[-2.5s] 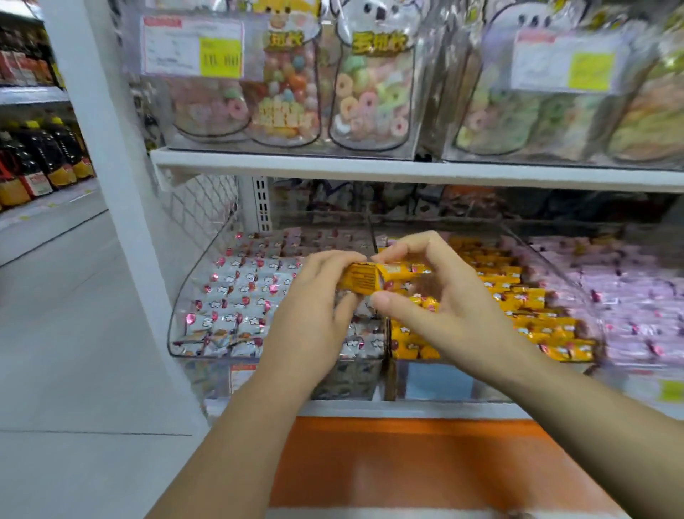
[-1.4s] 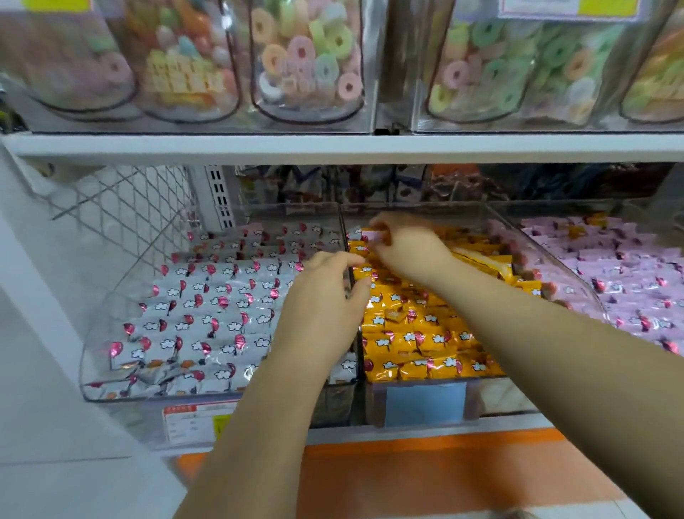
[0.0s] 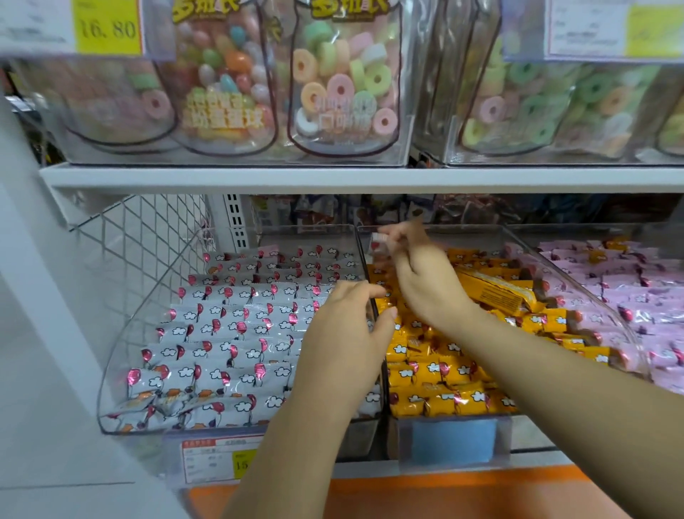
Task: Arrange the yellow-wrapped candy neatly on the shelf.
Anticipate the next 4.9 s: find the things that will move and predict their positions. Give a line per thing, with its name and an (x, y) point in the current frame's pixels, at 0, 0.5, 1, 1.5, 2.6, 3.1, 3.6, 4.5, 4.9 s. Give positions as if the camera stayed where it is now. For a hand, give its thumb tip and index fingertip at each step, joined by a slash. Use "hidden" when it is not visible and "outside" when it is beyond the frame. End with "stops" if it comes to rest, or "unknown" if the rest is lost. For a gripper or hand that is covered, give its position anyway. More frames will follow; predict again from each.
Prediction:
yellow-wrapped candy bar: (492, 291) (492, 291) (492, 291) (492, 291) (492, 291) (465, 281) (465, 272) (433, 328) (440, 291)
white-wrapped candy bar: (379, 244) (296, 268) (215, 237) (203, 244) hidden hidden hidden hidden hidden
left hand: (394, 299)/(389, 276) (244, 302)/(261, 281) (137, 347)/(158, 326) (136, 347)/(158, 325) (230, 334)/(248, 317) (372, 318)/(382, 300) (396, 317)/(399, 296) (417, 319)/(412, 283) (408, 319)/(399, 281)
right hand: (388, 238)/(383, 241) (308, 282)/(290, 247) (205, 245)/(203, 219) (199, 249)/(200, 233) (265, 293)/(257, 281) (455, 297)/(450, 268) (492, 277)/(483, 253) (448, 266)/(425, 279) (431, 284)/(440, 282)

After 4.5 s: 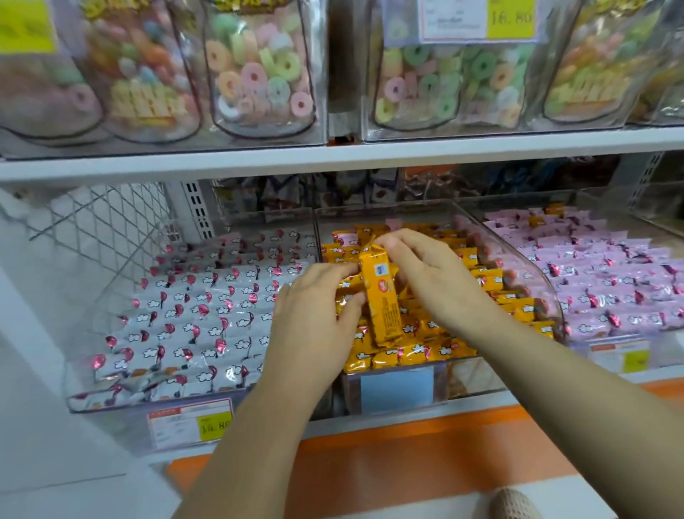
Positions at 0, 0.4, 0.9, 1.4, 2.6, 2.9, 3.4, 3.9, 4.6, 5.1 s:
yellow-wrapped candy bar: (381, 294) (382, 260) (345, 212) (330, 218) (329, 235) (329, 235) (329, 235) hidden hidden hidden
pink-wrapped candy bar: (345, 238) (345, 238) hidden hidden (347, 226) (351, 230) (426, 261) (584, 242) outside outside
left hand: (360, 285)/(357, 255) (350, 286)/(343, 253) (326, 269)/(327, 246) (329, 269)/(330, 247) (327, 271)/(332, 252) (328, 270)/(332, 252) (331, 279)/(339, 263) (451, 289)/(459, 277) (585, 246)/(585, 240) (544, 212)/(542, 202)
right hand: (382, 235)/(366, 249) (369, 252)/(378, 251) (343, 213)/(354, 184) (332, 220)/(331, 196) (358, 205)/(352, 207) (358, 223)/(350, 222) (417, 266)/(428, 230) (577, 254)/(609, 226) outside outside

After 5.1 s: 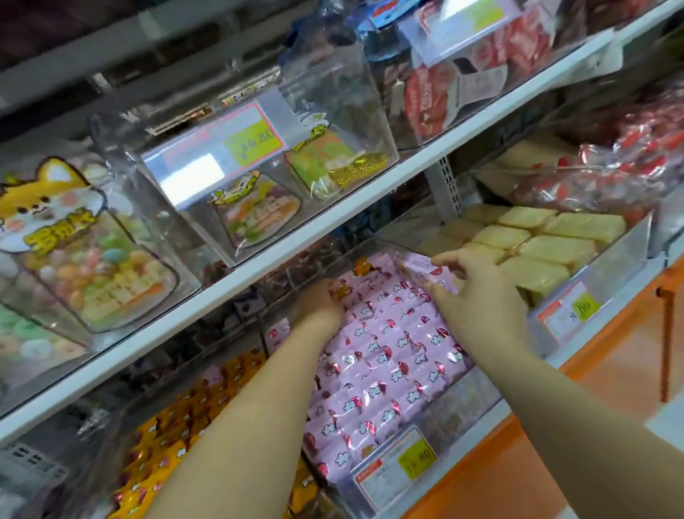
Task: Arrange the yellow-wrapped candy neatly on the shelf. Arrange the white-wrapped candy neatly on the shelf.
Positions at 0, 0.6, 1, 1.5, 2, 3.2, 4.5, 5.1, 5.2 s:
pink-wrapped candy bar: (427, 273) (427, 275) (405, 280) (394, 293) (382, 302) (321, 271) hidden hidden hidden
yellow-wrapped candy bar: (340, 291) (339, 288) (316, 281) (348, 372) (353, 381) (353, 381) (353, 381) (294, 420) (242, 446)
left hand: (331, 290)/(334, 275) (320, 286)/(323, 281) (285, 264)/(290, 271) (308, 332)/(318, 343) (380, 325)/(372, 271) (331, 277)/(312, 269) (334, 297)/(343, 284) (309, 364)/(322, 340) (287, 380)/(298, 349)
right hand: (431, 279)/(434, 258) (431, 280)/(434, 257) (403, 289)/(404, 262) (399, 302)/(402, 277) (374, 317)/(358, 279) (400, 309)/(401, 279) (400, 295)/(396, 278) (329, 383)/(315, 346) (306, 393)/(289, 354)

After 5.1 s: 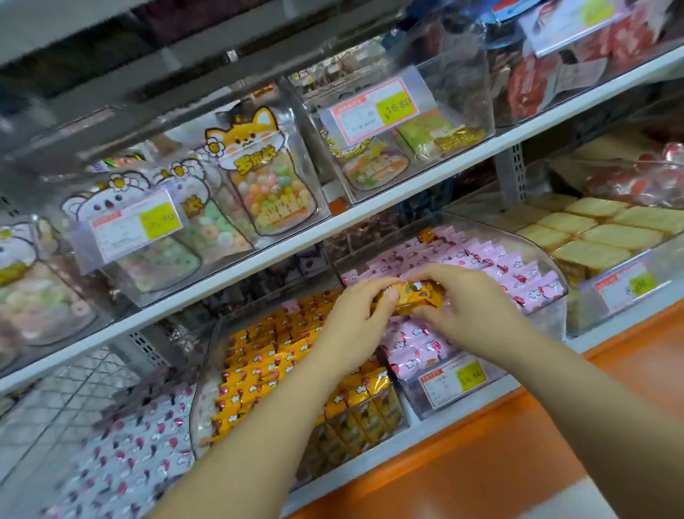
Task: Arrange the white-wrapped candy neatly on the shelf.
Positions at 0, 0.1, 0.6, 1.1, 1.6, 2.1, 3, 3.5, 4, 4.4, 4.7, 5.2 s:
yellow-wrapped candy bar: (411, 296) (383, 300) (283, 349) (281, 351) (281, 351) (281, 351) (281, 351) (320, 331) (301, 333) (278, 318) (273, 295) (294, 291)
pink-wrapped candy bar: (291, 306) (291, 306) (291, 306) (291, 306) (286, 306) (283, 301) (341, 290) (418, 284) (385, 292) (413, 290) stops
left hand: (396, 288)/(403, 275) (381, 294)/(387, 276) (296, 354)/(292, 331) (289, 298)/(287, 296) (283, 303)/(284, 303) (268, 295)/(271, 296) (292, 279)/(293, 274) (329, 319)/(327, 304) (327, 336)/(312, 314) (295, 318)/(283, 300) (288, 303)/(275, 285) (304, 300)/(292, 286)
right hand: (410, 305)/(401, 276) (393, 306)/(383, 277) (330, 326)/(329, 300) (342, 302)/(340, 287) (340, 298)/(338, 284) (341, 298)/(338, 285) (347, 303)/(347, 282) (421, 292)/(429, 271) (361, 293)/(366, 279) (338, 311)/(340, 295) (339, 309)/(338, 292) (339, 305)/(335, 290)

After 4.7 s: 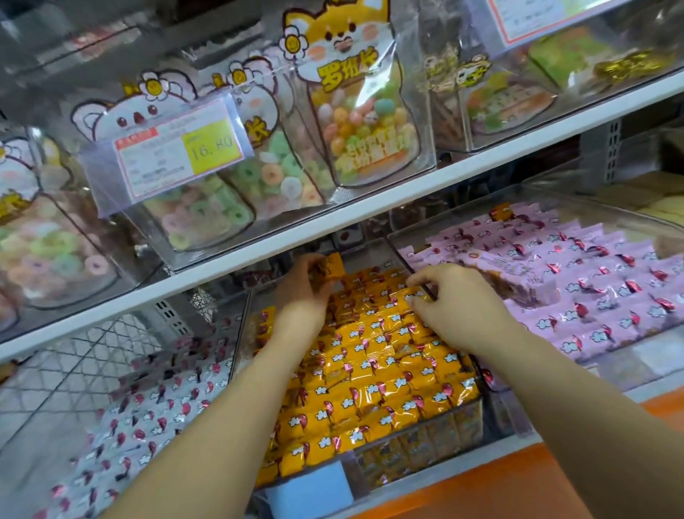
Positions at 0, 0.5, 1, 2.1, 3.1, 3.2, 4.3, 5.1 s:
yellow-wrapped candy bar: (329, 269) (349, 266) (382, 291) (313, 266) (333, 287) (334, 285) hidden hidden
pink-wrapped candy bar: (507, 278) (507, 278) (507, 278) (507, 278) (507, 278) (507, 278) (492, 268) (502, 266)
left hand: (338, 279)/(322, 256) (354, 276)/(338, 259) (385, 298)/(383, 263) (311, 268)/(292, 251) (325, 288)/(338, 273) (324, 287)/(335, 270) (418, 287)/(417, 266) (440, 287)/(435, 273)
right hand: (406, 293)/(403, 272) (406, 288)/(399, 269) (388, 290)/(393, 257) (406, 287)/(391, 283) (405, 287)/(391, 286) (406, 288)/(391, 286) (487, 274)/(479, 261) (527, 279)/(540, 259)

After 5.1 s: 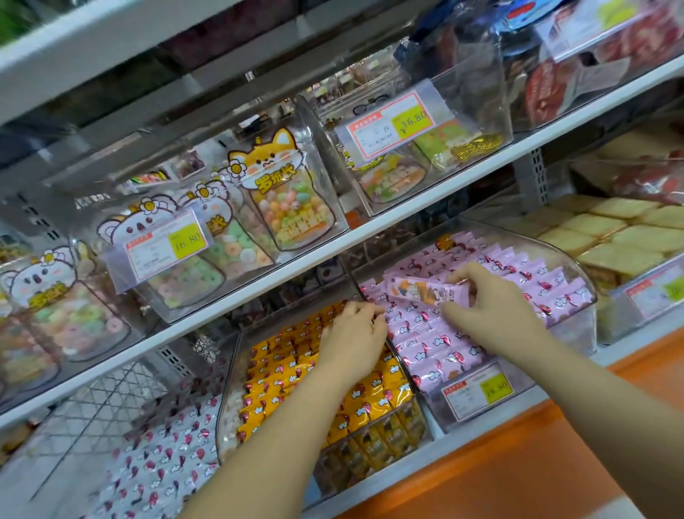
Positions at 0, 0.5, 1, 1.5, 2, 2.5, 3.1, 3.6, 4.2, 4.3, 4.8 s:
pink-wrapped candy bar: (426, 291) (428, 287) (363, 277) (369, 267) (377, 262) (377, 263) (372, 263) (373, 268) (362, 265) (365, 267) (373, 266)
left hand: (382, 312)/(383, 301) (398, 284)/(394, 274) (357, 275)/(346, 260) (362, 259)/(358, 246) (374, 252)/(377, 236) (376, 254)/(376, 238) (371, 254)/(371, 239) (370, 255)/(372, 240) (344, 254)/(342, 246) (352, 255)/(350, 245) (373, 261)/(376, 239)
right hand: (437, 300)/(445, 284) (466, 292)/(455, 273) (451, 298)/(445, 275) (436, 296)/(435, 281) stops

